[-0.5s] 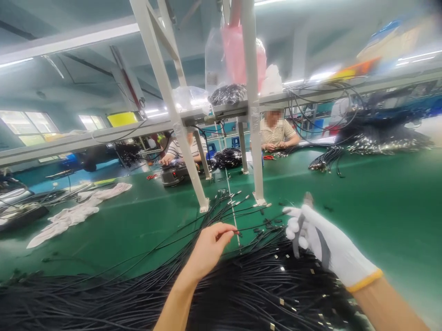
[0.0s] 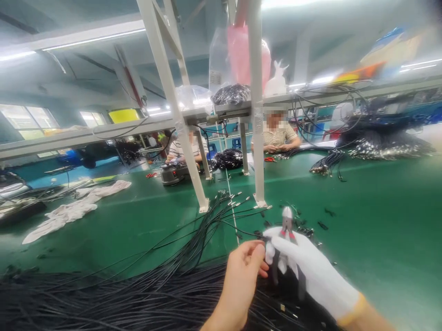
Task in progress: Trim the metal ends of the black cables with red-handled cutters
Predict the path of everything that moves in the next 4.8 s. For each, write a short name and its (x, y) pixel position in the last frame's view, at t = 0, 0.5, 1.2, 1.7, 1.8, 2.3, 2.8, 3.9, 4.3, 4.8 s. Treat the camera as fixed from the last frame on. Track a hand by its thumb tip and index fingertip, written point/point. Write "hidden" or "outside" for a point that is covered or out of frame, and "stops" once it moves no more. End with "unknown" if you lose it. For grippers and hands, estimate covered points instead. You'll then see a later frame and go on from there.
red-handled cutters: (287, 234) (281, 246) (266, 255) (267, 257) (268, 257) (268, 257) (264, 254) (263, 243) (258, 250) (259, 252)
black cable with metal plug: (262, 240) (243, 243) (245, 246) (245, 247) (246, 247) (246, 246) (245, 244) (228, 239) (231, 247) (234, 250)
left hand: (266, 245)/(267, 248) (246, 237)/(246, 246) (247, 240)/(246, 250) (248, 240)/(246, 249) (248, 240)/(246, 249) (249, 242)/(247, 244) (249, 244)/(242, 243) (229, 229)/(230, 234) (233, 234)/(235, 241) (239, 238)/(238, 247)
right hand: (271, 236)/(264, 236) (274, 244)/(273, 233) (274, 256)/(269, 240) (272, 257)/(274, 255) (272, 257)/(274, 257) (274, 257)/(276, 260) (270, 265)/(263, 242) (277, 248)/(270, 228) (266, 248)/(266, 227) (264, 251)/(265, 226)

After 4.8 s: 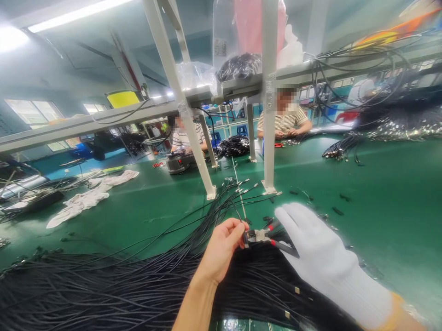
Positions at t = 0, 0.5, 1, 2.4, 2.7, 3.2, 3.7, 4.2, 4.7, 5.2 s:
left hand: (250, 223)/(249, 231) (251, 225)/(247, 235) (254, 227)/(248, 238) (244, 218)/(240, 226) (242, 217)/(239, 227) (247, 220)/(247, 224) (245, 218)/(243, 222) stops
right hand: (276, 235)/(277, 211) (278, 236)/(281, 222) (279, 238)/(286, 233) (275, 244)/(275, 223) (272, 243)/(277, 228) (272, 244)/(281, 241) (270, 240)/(277, 231) (271, 241)/(276, 231) (269, 240)/(277, 234) (272, 236)/(280, 238)

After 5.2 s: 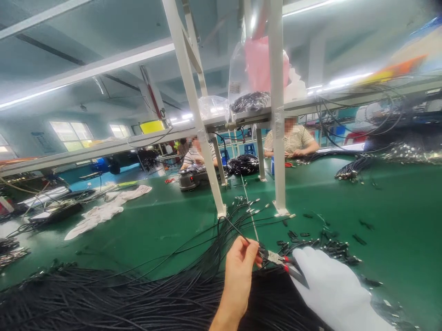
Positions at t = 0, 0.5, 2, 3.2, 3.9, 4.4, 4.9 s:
red-handled cutters: (285, 263) (287, 263) (277, 253) (281, 263) (292, 262) (300, 282) (300, 250)
black cable with metal plug: (260, 250) (260, 251) (253, 241) (258, 258) (269, 254) stops
left hand: (258, 242)/(259, 249) (264, 255)/(261, 249) (256, 244)/(255, 239) (261, 245)/(256, 254) (275, 257)/(270, 272) (270, 265)/(267, 281) (276, 262)/(273, 277)
right hand: (290, 264)/(299, 266) (292, 269)/(297, 267) (291, 259)/(294, 260) (287, 262)/(286, 242) (299, 264)/(299, 257) (301, 294)/(299, 316) (331, 268)/(313, 252)

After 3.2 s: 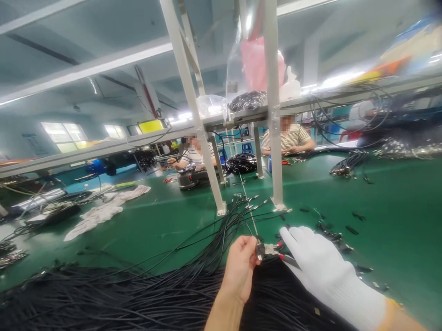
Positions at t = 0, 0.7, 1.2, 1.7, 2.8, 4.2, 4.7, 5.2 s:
red-handled cutters: (280, 252) (291, 252) (298, 266) (297, 237) hidden (295, 274) stops
black cable with metal plug: (258, 247) (268, 244) (269, 245) (269, 244) (265, 249) (262, 246) (264, 242) (260, 248)
left hand: (261, 234)/(257, 244) (274, 246)/(269, 260) (270, 252)/(267, 266) (275, 249)/(273, 264) (272, 242)/(271, 243) (261, 238)/(262, 239) (257, 236)/(270, 241) (257, 234)/(263, 244)
right hand: (285, 251)/(284, 232) (297, 253)/(296, 246) (298, 276)/(297, 297) (325, 251)/(309, 239) unknown

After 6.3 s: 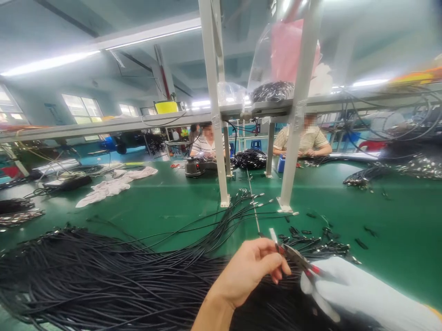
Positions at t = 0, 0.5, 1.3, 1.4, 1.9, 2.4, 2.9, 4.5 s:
red-handled cutters: (309, 268) (296, 253) (295, 254) (298, 254) (302, 251) stops
black cable with metal plug: (277, 246) (261, 234) (279, 244) (286, 246) (282, 245) (279, 249) (279, 247) (281, 250)
left hand: (289, 254)/(287, 260) (275, 237)/(267, 245) (296, 253)/(283, 260) (301, 257)/(286, 263) (290, 244)/(284, 242) (286, 251)/(277, 234) (284, 256)/(277, 237) (283, 261)/(284, 242)
right hand: (307, 287)/(305, 297) (294, 259)/(292, 249) (302, 255)/(304, 242) (304, 250)/(298, 245) (284, 256)/(290, 285) (287, 263)/(285, 279) (284, 260)/(286, 281) (279, 261)/(276, 273)

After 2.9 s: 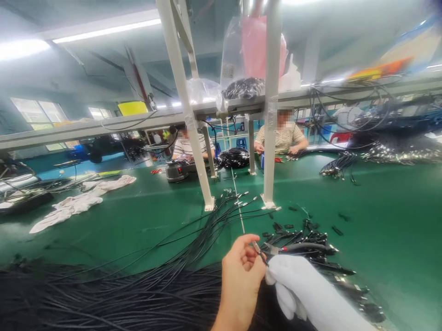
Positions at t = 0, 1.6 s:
right hand: (266, 267)/(269, 288) (263, 266)/(261, 279)

